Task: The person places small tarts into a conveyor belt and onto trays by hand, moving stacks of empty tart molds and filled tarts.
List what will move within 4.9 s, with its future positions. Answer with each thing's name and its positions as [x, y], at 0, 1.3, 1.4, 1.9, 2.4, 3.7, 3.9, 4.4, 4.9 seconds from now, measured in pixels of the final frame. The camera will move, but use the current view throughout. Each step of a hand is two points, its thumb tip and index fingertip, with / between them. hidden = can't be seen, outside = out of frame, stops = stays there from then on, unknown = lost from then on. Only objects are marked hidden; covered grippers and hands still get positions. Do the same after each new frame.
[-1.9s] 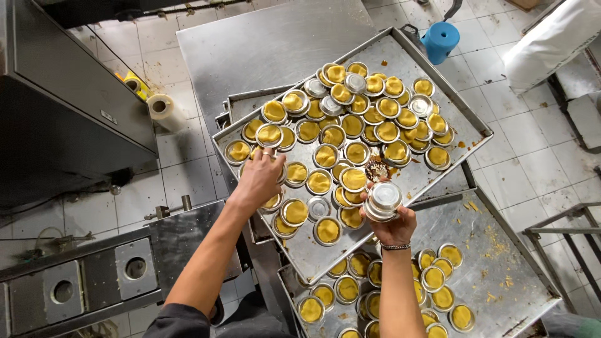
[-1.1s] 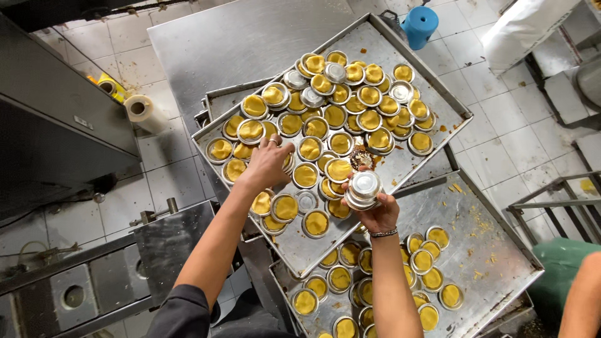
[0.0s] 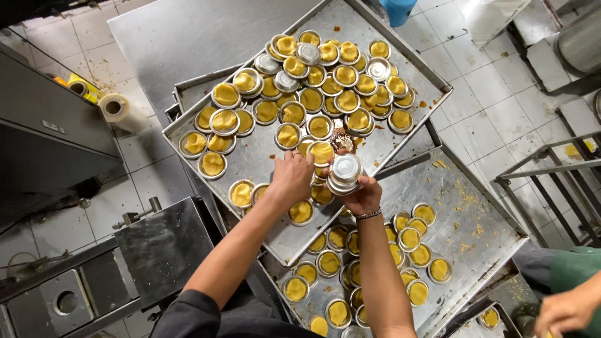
stack of metal tart molds with dough: [345, 174] [347, 151] [335, 145] [323, 151] [270, 160] [196, 194] [110, 252] [68, 313] [57, 324]
stack of metal tart molds with dough: [299, 171] [263, 198] [266, 203] [183, 211] [113, 314] outside outside outside outside
left hand: [305, 195]/[307, 170] [274, 206]/[274, 189] [279, 214]/[273, 189] [184, 212]/[203, 190] [91, 328]/[129, 285] outside outside outside outside
right hand: [358, 182]/[340, 154] [332, 164]/[340, 141] [321, 167]/[329, 141] [318, 175]/[322, 145] [270, 185]/[267, 159] [194, 215]/[195, 186] [106, 274]/[113, 243] [62, 336]/[72, 307] outside/[61, 318]

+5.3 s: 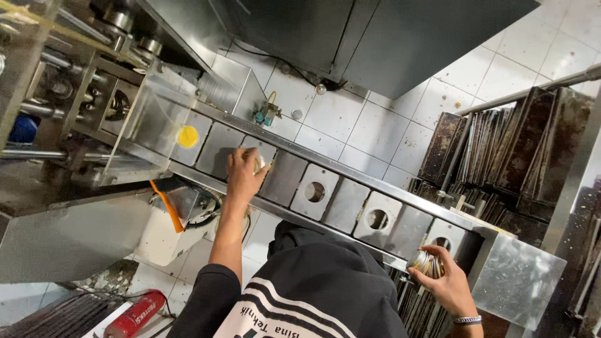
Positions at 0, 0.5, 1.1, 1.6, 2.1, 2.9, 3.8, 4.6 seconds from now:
stack of metal tart molds with dough: [426, 264] [422, 265] [425, 268] [421, 269] [418, 270] [417, 275] [373, 220] [385, 217]
stack of metal tart molds with dough: [254, 163] [259, 173] [256, 170] [293, 179] [267, 173] [289, 178] [310, 187] hidden
left hand: [268, 172]/[258, 153] [276, 182]/[264, 163] [266, 176]/[249, 163] [307, 190]/[299, 171] [273, 178]/[266, 165] [299, 192]/[292, 174] [330, 192]/[323, 169] [320, 210]/[322, 193]
right hand: [411, 274]/[421, 255] [406, 274]/[418, 257] [409, 277]/[422, 259] [404, 280]/[416, 262] [403, 279]/[413, 262] [401, 283]/[414, 266] [358, 232]/[371, 211] [368, 227]/[388, 209]

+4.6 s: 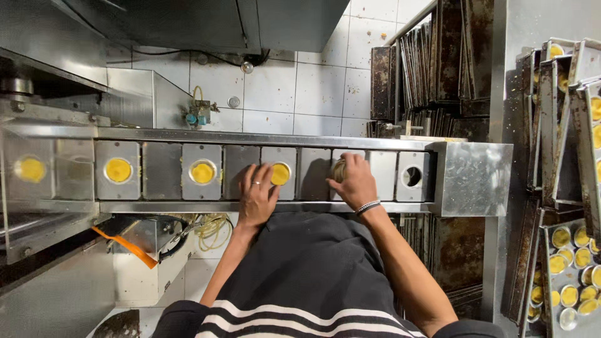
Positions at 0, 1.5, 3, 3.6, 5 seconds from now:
stack of metal tart molds with dough: [342, 171] [332, 176] [385, 180] [414, 175] [404, 178]
left hand: [278, 190]/[272, 173] [279, 174]/[287, 169] [262, 172]/[272, 166] [256, 169]/[266, 165] [250, 173]/[261, 169]
right hand: [330, 187]/[342, 162] [324, 189]/[337, 168] [371, 175]/[393, 170] [394, 169]/[418, 165] [383, 174]/[409, 170]

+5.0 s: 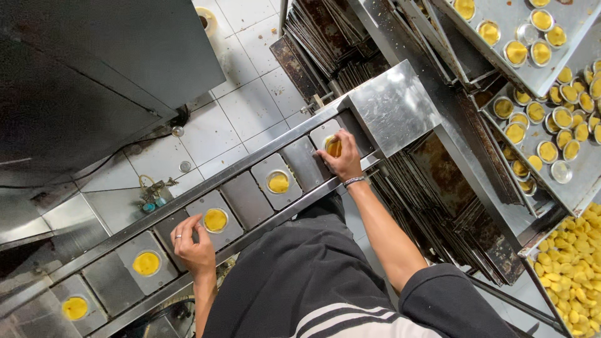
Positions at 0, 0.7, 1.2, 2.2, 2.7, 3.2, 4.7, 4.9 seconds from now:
stack of metal tart molds with dough: [334, 146] [351, 154] [348, 136] hidden hidden hidden hidden hidden
stack of metal tart molds with dough: hidden hidden hidden [550, 56] [504, 29] [527, 3] outside [498, 16]
stack of metal tart molds with dough: hidden hidden hidden [506, 25] [480, 42] [458, 8] outside [433, 2]
left hand: [196, 229]/[202, 220] [222, 210]/[230, 203] [244, 190]/[248, 181] [505, 46]/[519, 20] [482, 62]/[486, 31] [468, 33]/[462, 2] [448, 24]/outside [433, 29]/outside
right hand: [316, 154]/[334, 137] [334, 158]/[349, 142] [334, 158]/[338, 134] [538, 60]/[539, 42] [499, 54]/[501, 21] [522, 18]/outside [503, 6]/outside [495, 40]/[489, 16]

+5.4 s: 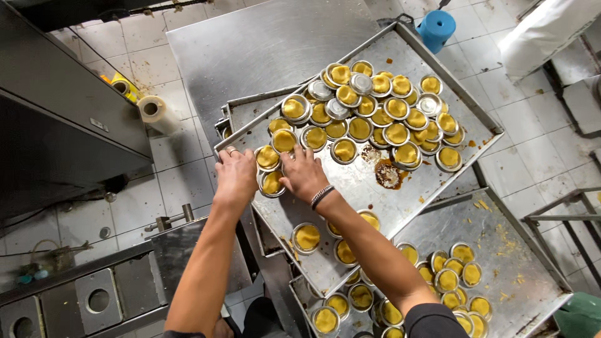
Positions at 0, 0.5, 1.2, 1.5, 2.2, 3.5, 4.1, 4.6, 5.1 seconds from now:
stack of metal tart molds with dough: [292, 167] [296, 157] [336, 203] [338, 217] [363, 223] hidden outside [55, 324] [11, 337]
stack of metal tart molds with dough: [240, 167] [268, 161] [282, 199] [294, 208] [312, 238] outside outside outside outside
left hand: [249, 182]/[246, 168] [263, 177]/[274, 151] [275, 222]/[288, 193] [283, 222]/[299, 199] [310, 251]/[326, 235] outside outside outside outside
right hand: [283, 184]/[284, 160] [296, 177]/[290, 147] [339, 225]/[327, 198] [335, 242]/[331, 210] [370, 247]/[357, 216] unknown

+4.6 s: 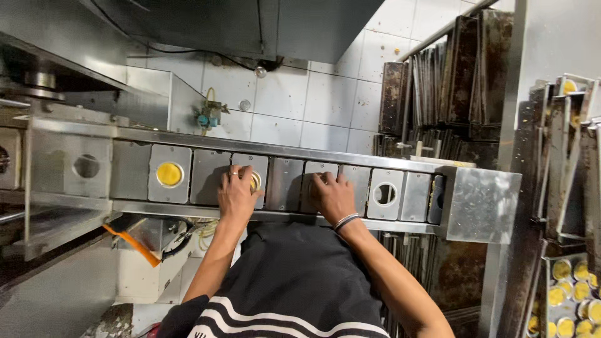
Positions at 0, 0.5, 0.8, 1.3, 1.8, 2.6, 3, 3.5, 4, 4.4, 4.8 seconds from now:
stack of metal tart molds with dough: [321, 188] [293, 182] [332, 186] [312, 188] [351, 188] [371, 191] [419, 199] [395, 196] [431, 197] [407, 194] [392, 201]
stack of metal tart molds with dough: [249, 181] [212, 175] [174, 189] [216, 195] [220, 198] [216, 198] [212, 201] [213, 199] [213, 200] [210, 201] [215, 200]
left hand: [261, 198]/[249, 175] [227, 186]/[211, 173] [189, 181]/[173, 176] [199, 182]/[224, 176] [207, 185]/[230, 180] [201, 184]/[225, 179] [198, 186]/[222, 181] [199, 186]/[224, 180] [200, 184]/[223, 181] [197, 185]/[221, 181] [200, 185]/[226, 180]
right hand: [318, 206]/[317, 181] [294, 196]/[294, 173] [320, 199]/[334, 174] [306, 203]/[310, 180] [336, 196]/[354, 183] [354, 195]/[376, 185] [397, 191]/[419, 193] [375, 194]/[405, 188] [411, 188]/[439, 190] [393, 188]/[411, 185] [376, 200]/[398, 194]

